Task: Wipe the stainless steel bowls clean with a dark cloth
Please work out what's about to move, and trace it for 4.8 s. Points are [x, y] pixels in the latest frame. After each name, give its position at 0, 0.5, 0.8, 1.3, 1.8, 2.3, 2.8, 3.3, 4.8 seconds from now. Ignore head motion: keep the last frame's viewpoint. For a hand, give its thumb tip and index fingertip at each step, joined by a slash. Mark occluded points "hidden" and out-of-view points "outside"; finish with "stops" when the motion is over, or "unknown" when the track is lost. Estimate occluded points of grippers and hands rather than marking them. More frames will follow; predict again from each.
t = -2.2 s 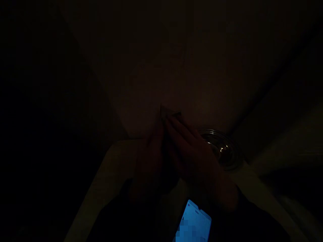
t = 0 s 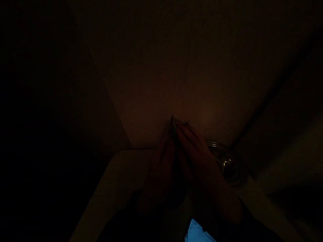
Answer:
stainless steel bowl: [172, 147] [167, 142] [169, 141] [172, 140] [176, 147] [171, 143] [172, 152] [164, 148] hidden
dark cloth: [180, 161] [175, 146] [174, 142] [178, 153] [183, 160] [178, 146] [184, 161] [188, 162] [185, 177]
left hand: [172, 139]/[178, 133] [161, 130]/[166, 128] unknown
right hand: [180, 148]/[174, 129] [167, 160]/[158, 142] [168, 160]/[158, 142] [173, 153]/[168, 130] [186, 140]/[182, 120] [168, 154]/[164, 135] [187, 139]/[183, 124] [201, 133]/[195, 125] [189, 207]/[179, 185]

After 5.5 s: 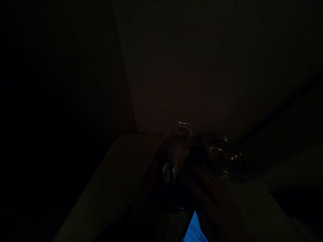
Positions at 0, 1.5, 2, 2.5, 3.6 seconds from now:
dark cloth: [194, 168] [196, 179] [194, 171] [195, 174] [190, 169]
left hand: [157, 161]/[166, 157] [156, 161]/[164, 154] [160, 166]/[167, 159] [161, 169]/[170, 164] unknown
right hand: [202, 201]/[187, 179] [194, 197]/[181, 180] [194, 190]/[183, 173] [197, 182]/[189, 163] [193, 183]/[179, 167]

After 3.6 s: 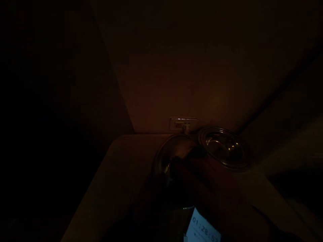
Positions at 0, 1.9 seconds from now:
dark cloth: [187, 165] [187, 179]
right hand: [190, 178]/[176, 164] [192, 205]/[172, 194]

